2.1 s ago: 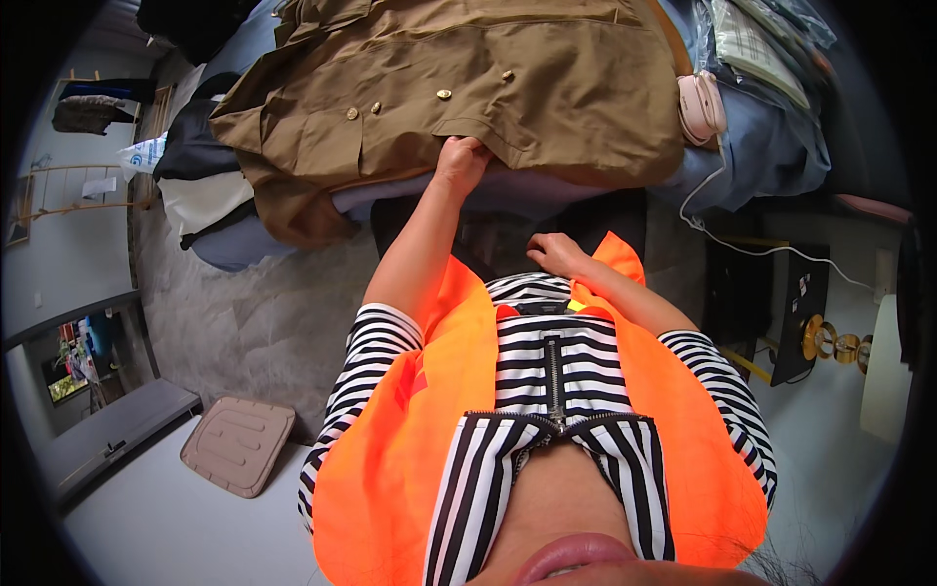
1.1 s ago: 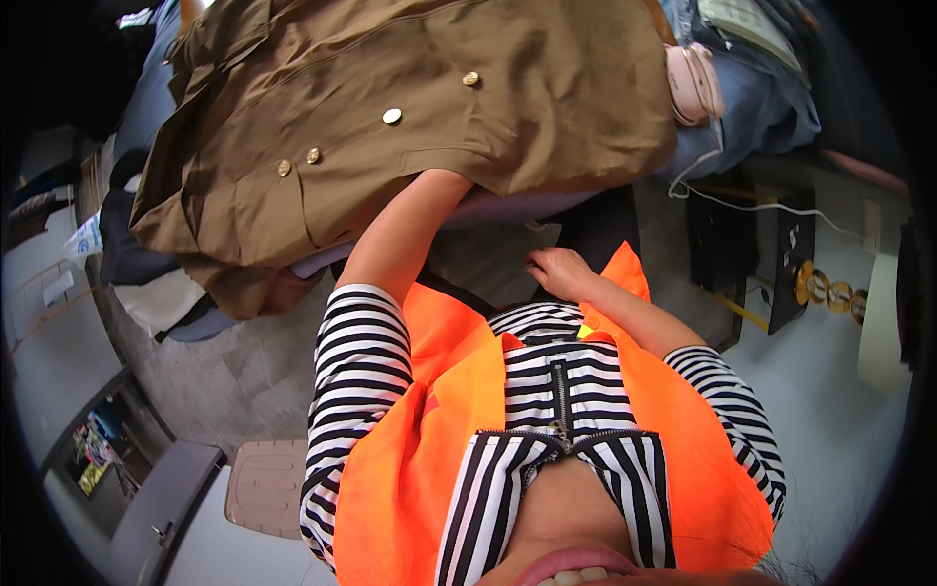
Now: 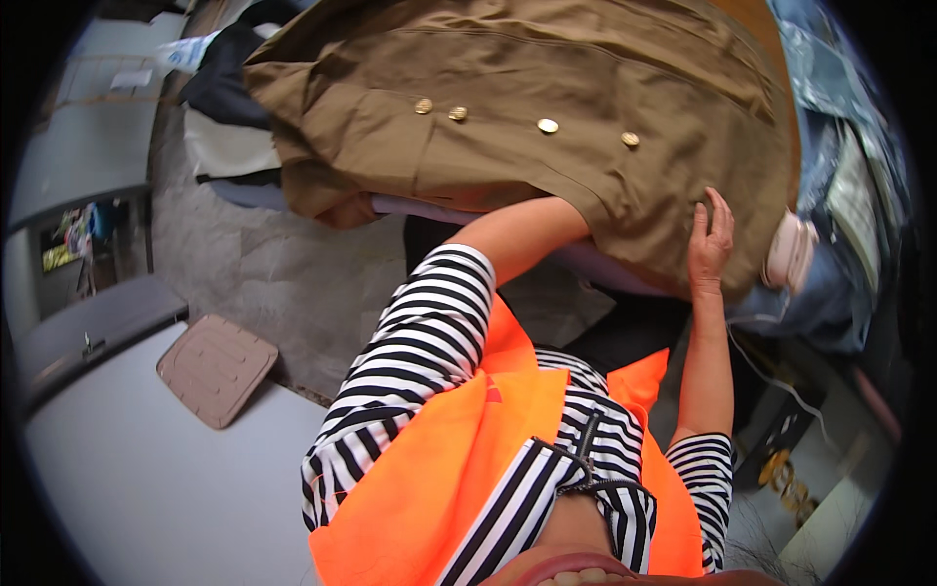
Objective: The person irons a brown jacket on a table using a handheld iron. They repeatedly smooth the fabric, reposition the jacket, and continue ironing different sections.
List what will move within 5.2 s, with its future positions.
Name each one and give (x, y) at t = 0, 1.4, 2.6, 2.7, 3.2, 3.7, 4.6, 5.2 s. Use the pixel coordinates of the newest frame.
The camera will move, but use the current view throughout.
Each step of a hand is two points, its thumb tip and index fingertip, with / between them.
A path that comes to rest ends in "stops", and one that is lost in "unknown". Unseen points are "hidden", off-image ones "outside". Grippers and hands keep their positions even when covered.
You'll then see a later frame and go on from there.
brown jacket with gold buttons: (534, 110) (539, 119) (553, 115) (555, 119) (522, 169) (503, 206) (531, 169) (514, 128)
left hand: (668, 182)/(681, 166) (434, 148)/(428, 113) (420, 147)/(409, 111) (420, 146)/(409, 112) (359, 161)/(379, 151) (390, 158)/(394, 143) (455, 373)/(473, 333) (459, 363)/(432, 310)
right hand: (701, 203)/(709, 187) (697, 200)/(713, 181) (700, 152)/(700, 149) (695, 173)/(694, 172) (529, 407)/(550, 396) (419, 462)/(434, 456) (432, 161)/(474, 98) (237, 241)/(247, 220)

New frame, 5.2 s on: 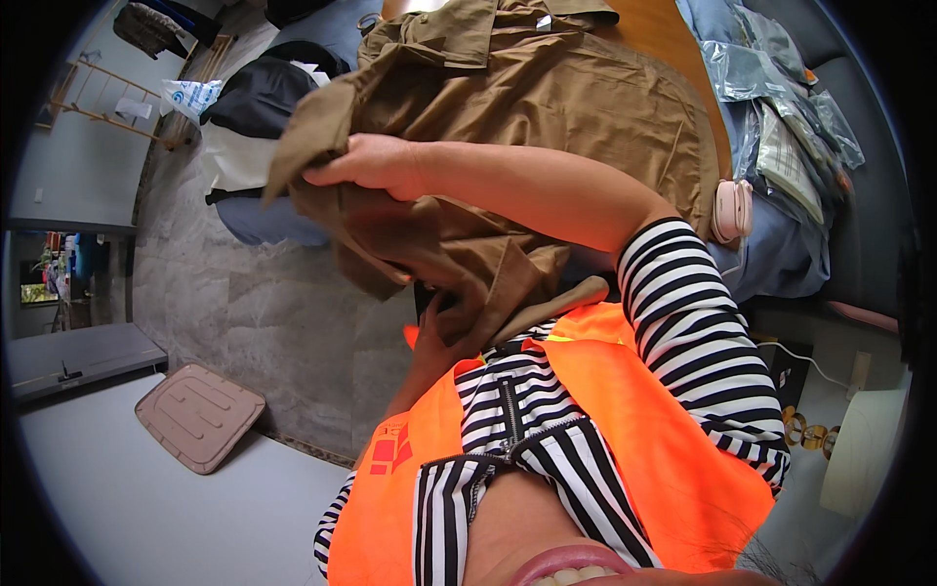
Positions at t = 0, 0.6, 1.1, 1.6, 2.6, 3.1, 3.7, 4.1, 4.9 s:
brown jacket with gold buttons: (505, 139) (480, 134) (482, 59) outside (527, 113) (532, 126) (546, 123) (551, 123) (543, 130)
left hand: (475, 338)/(445, 293) (248, 295)/(247, 281) outside outside (393, 194)/(395, 190) (323, 144)/(326, 131) (392, 192)/(394, 174) (378, 208)/(383, 183) (398, 199)/(404, 194)
right hand: (308, 179)/(308, 177) (528, 114)/(480, 93) unknown

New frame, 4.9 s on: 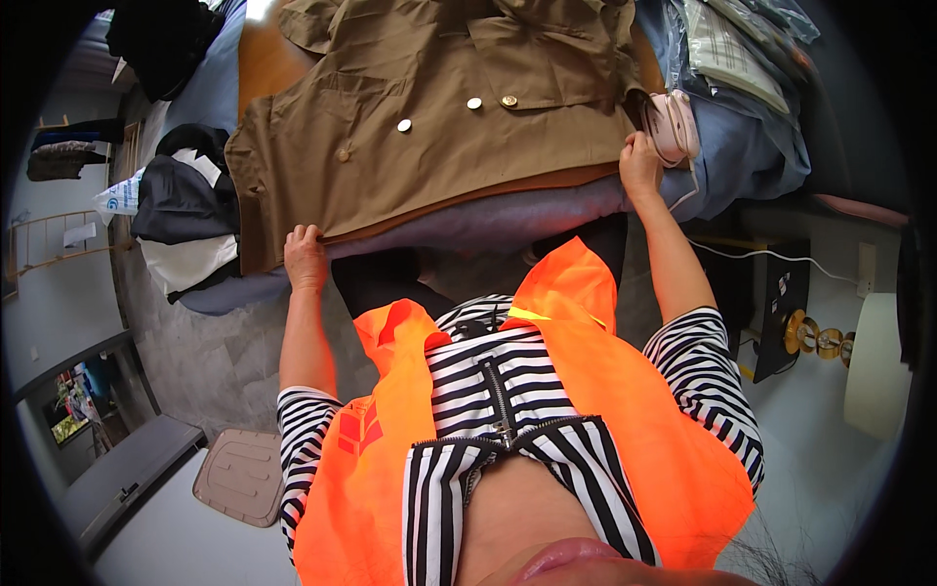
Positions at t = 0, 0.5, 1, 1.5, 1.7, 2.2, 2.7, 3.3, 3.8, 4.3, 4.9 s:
brown jacket with gold buttons: (432, 110) (435, 127) (432, 132) (429, 128) (435, 137) stops
pink handheld iron: (675, 126) (675, 126) (675, 126) (675, 126) (675, 126) (675, 126) (675, 126) (665, 122) (618, 127) (438, 196) (500, 181)
left hand: (315, 242)/(318, 236) (306, 247)/(307, 240) (480, 196)/(478, 163) (482, 199)/(478, 167) (482, 200)/(478, 168) (512, 137)/(514, 109) (504, 176)/(505, 144) (465, 197)/(461, 166) (442, 176)/(437, 152) (370, 186)/(356, 165) unknown
right hand: (628, 142)/(629, 138) (600, 169)/(606, 171) (578, 70)/(594, 72) (529, 78)/(525, 54) (509, 109)/(504, 86) (528, 112)/(529, 91) (537, 141)/(539, 111) (663, 92)/(686, 101) (622, 117)/(635, 101) (429, 199)/(444, 182) (494, 184)/(514, 163)

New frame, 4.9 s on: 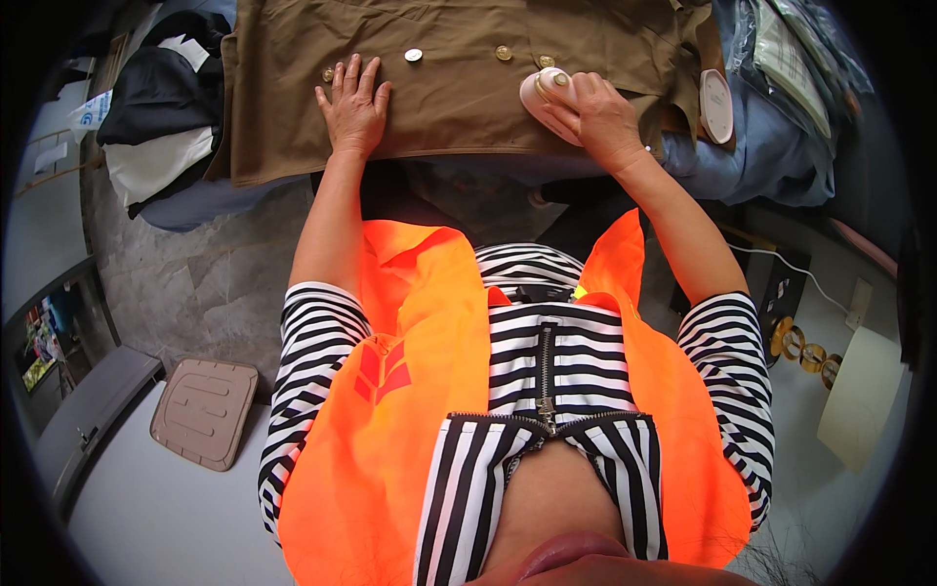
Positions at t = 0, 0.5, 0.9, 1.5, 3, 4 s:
pink handheld iron: (555, 103) (611, 110) (609, 109) (398, 107) (504, 92) (427, 98)
right hand: (547, 104)/(574, 88) (604, 108)/(631, 97) (604, 110)/(627, 98) (391, 117)/(409, 86) (510, 99)/(530, 74) (423, 106)/(446, 79)

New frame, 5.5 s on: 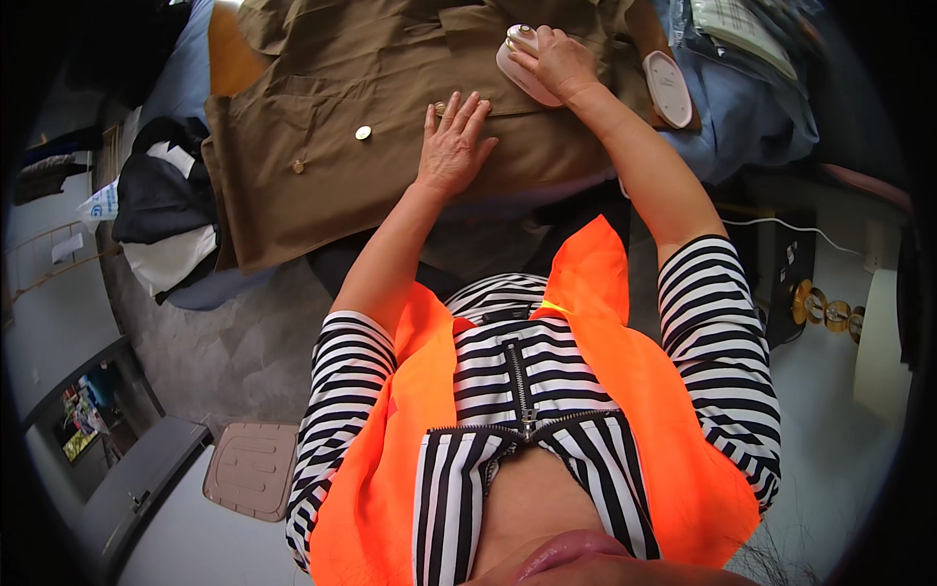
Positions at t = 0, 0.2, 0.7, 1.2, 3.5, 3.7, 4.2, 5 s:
pink handheld iron: (529, 63) (556, 68) (576, 97) (600, 129) (505, 38) (518, 41) (491, 51) (400, 49)
right hand: (510, 54)/(541, 39) (538, 58)/(569, 46) (562, 87)/(593, 77) (588, 119)/(616, 110) (483, 27)/(518, 12) (497, 32)/(530, 17) (473, 44)/(505, 27) (378, 47)/(408, 19)

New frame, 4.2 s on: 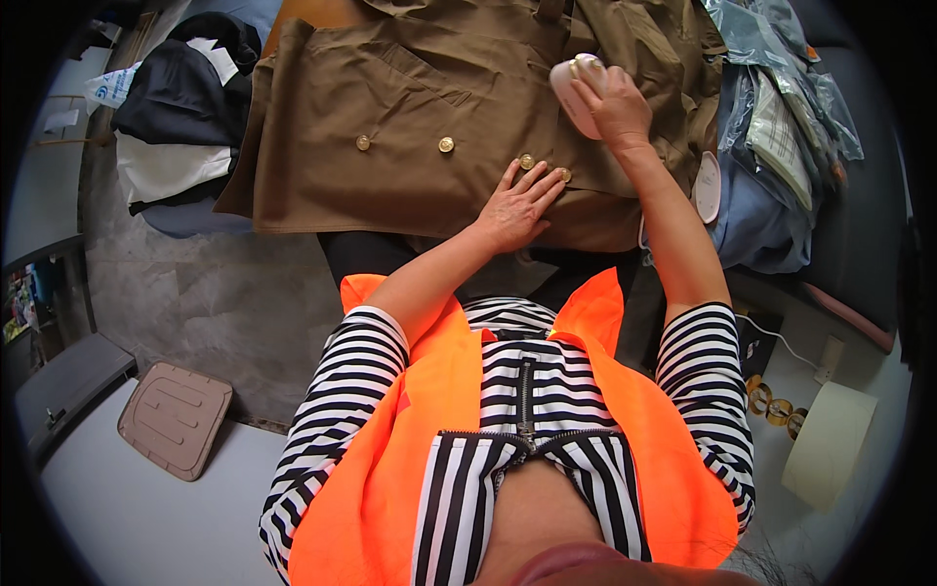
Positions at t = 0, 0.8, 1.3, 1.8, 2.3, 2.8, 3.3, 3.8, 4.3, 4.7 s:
pink handheld iron: (581, 95) (496, 53) (482, 62) (454, 65) (469, 60) (469, 50) (454, 62) (377, 84) (398, 90) (375, 78)
left hand: (546, 224)/(562, 183) (546, 228)/(566, 185) (399, 133)/(391, 109) (386, 139)/(374, 112) unknown
right hand: (570, 83)/(601, 80) (478, 42)/(516, 30) (466, 56)/(502, 41) (436, 59)/(472, 39) (450, 53)/(485, 35) (449, 42)/(486, 24) (436, 58)/(468, 37) (358, 85)/(389, 59) (381, 89)/(410, 61) (355, 78)/(387, 51)

